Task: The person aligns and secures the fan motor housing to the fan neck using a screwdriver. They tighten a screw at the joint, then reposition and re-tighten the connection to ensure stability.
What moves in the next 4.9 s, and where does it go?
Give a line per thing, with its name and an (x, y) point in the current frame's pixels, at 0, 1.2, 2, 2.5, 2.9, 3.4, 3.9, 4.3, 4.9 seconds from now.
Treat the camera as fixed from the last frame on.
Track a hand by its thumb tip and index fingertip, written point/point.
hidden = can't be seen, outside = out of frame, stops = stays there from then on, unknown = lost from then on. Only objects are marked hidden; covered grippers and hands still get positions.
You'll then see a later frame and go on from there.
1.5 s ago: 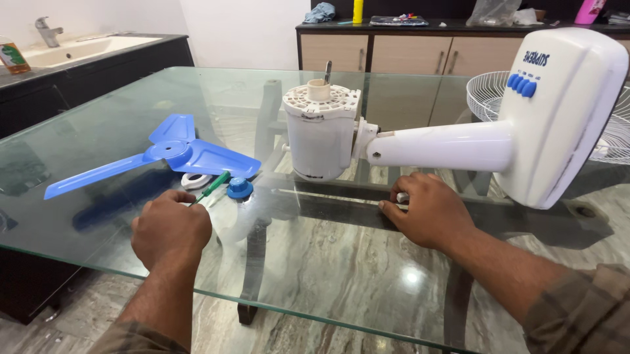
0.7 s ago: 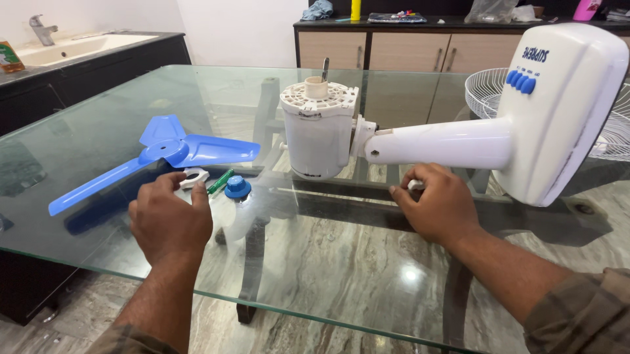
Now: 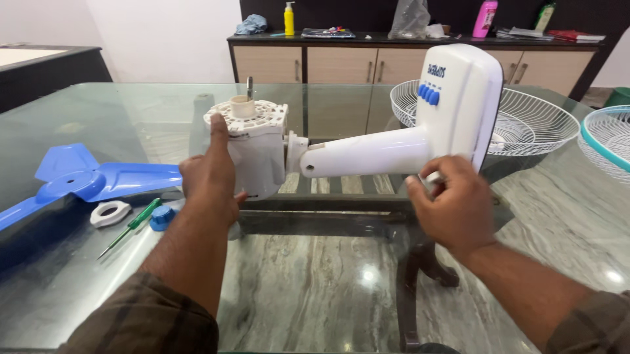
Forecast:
white table fan body (motor, neck and base): (369, 153) (373, 157) (375, 150) (371, 152) (374, 153) (382, 147) (380, 141) stops
left hand: (218, 115)/(215, 155) (256, 197)/(229, 158) (238, 202)/(217, 169) (263, 129)/(254, 164) (265, 142)/(258, 163) (260, 157)/(256, 175) (267, 173)/(237, 153) (274, 175)/(228, 153) (275, 170)/(227, 157)
right hand: (409, 181)/(425, 177) (442, 161)/(462, 161) (457, 190)/(457, 181) (505, 120)/(476, 147) (495, 119)/(447, 122) (506, 140)/(506, 109) (506, 146)/(504, 118) (504, 139)/(500, 110) (494, 131)/(507, 112)

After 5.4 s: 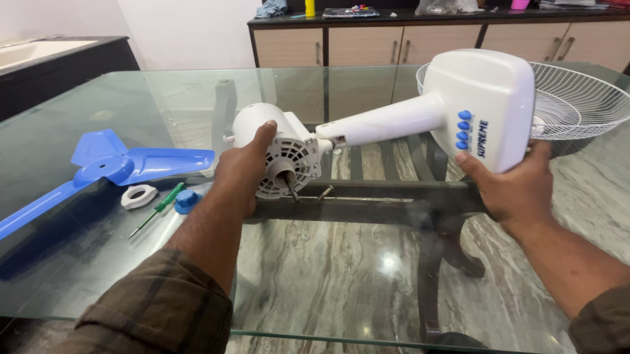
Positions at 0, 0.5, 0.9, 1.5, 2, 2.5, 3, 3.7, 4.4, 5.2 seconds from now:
white table fan body (motor, neck and base): (389, 120) (382, 120) (384, 119) (383, 118) (386, 119) (400, 124) (401, 123) (404, 121) (402, 125) (412, 118)
white wing knob screw: hidden hidden (522, 145) (429, 182) (438, 174) (449, 172) (431, 179) (425, 167) (413, 156) (381, 121)
left hand: (269, 127)/(256, 156) (258, 129)/(233, 149) (331, 189)/(323, 178) (334, 182)/(323, 147) (293, 183)/(273, 121) (281, 193)/(272, 131) (327, 178)/(308, 115) (340, 175)/(332, 136) (344, 173)/(334, 149) (335, 179)/(342, 134)
right hand: (466, 156)/(521, 142) (457, 158)/(523, 141) (461, 159)/(531, 126) (410, 200)/(423, 190) (413, 194)/(433, 177) (420, 186)/(441, 181) (412, 196)/(428, 184) (403, 172)/(411, 172) (403, 120)/(392, 138) (371, 121)/(368, 127)

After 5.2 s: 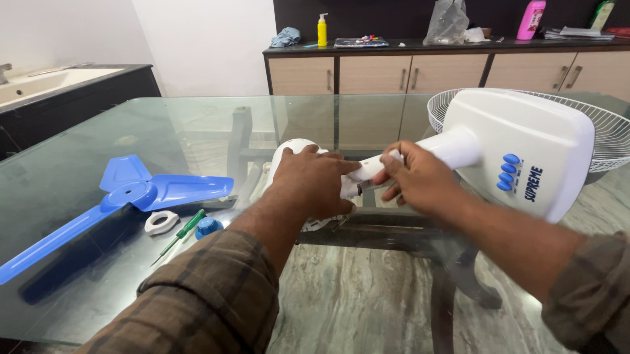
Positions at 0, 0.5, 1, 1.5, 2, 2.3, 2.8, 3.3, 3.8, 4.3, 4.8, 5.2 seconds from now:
white wing knob screw: (395, 157) (382, 145) (371, 148) (363, 157) (365, 159) stops
right hand: (385, 157)/(382, 162) (380, 149)/(384, 135) (376, 155)/(375, 145) (366, 166)/(363, 157) (369, 168)/(366, 157) (369, 167)/(370, 148) (389, 168)/(373, 134) (389, 170)/(378, 135) (386, 172)/(379, 144) (382, 164)/(368, 144) (364, 168)/(364, 159) (371, 167)/(356, 160)

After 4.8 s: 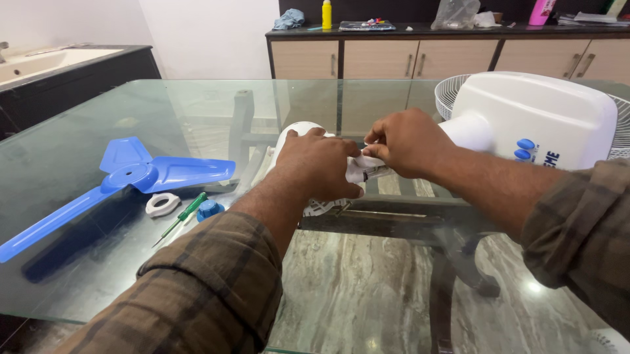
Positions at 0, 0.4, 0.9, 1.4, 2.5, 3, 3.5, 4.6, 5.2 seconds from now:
right hand: (370, 152)/(371, 143) (377, 150)/(362, 143) (374, 159)/(368, 123) (375, 149)/(372, 138) (383, 143)/(382, 143) (368, 151)/(388, 141) (366, 145)/(383, 153) (388, 151)/(361, 143) (370, 147)/(384, 143)

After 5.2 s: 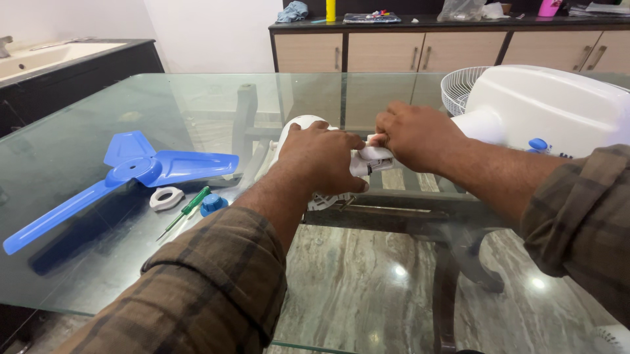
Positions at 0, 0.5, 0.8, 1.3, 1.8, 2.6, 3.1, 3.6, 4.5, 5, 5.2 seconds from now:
right hand: (374, 141)/(388, 137) (366, 137)/(391, 136) (381, 139)/(371, 126) (403, 137)/(364, 136) (393, 140)/(366, 135) (391, 142)/(365, 136) (393, 140)/(363, 133) (392, 139)/(367, 134) (387, 141)/(367, 131) (390, 143)/(361, 134) (395, 138)/(362, 137)

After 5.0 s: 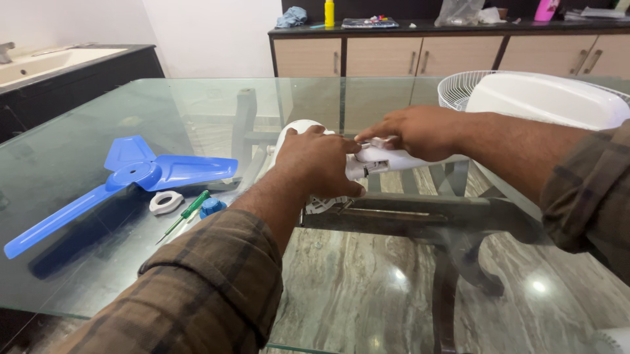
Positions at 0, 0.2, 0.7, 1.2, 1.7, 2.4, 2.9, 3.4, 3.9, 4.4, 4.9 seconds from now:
small metal bolt: (348, 206) (348, 206) (348, 206) (348, 206) (348, 206) (348, 206) (348, 206) (348, 206) (349, 208) (359, 222) (377, 193)
left hand: (362, 199)/(356, 156) (361, 198)/(356, 154) (361, 200)/(357, 157) (363, 198)/(356, 156) (363, 198)/(358, 155) (364, 198)/(359, 155) (363, 197)/(357, 154) (351, 187)/(354, 135) (347, 168)/(338, 147) (314, 169)/(301, 139) (307, 177)/(282, 140)
right hand: (389, 147)/(360, 138) (393, 142)/(361, 141) (393, 140)/(364, 140) (373, 143)/(394, 138) (372, 142)/(393, 154) (376, 137)/(381, 131) (377, 144)/(378, 136) (378, 206)/(379, 190) (369, 230)/(348, 205) (368, 223)/(369, 216) (385, 199)/(381, 198)

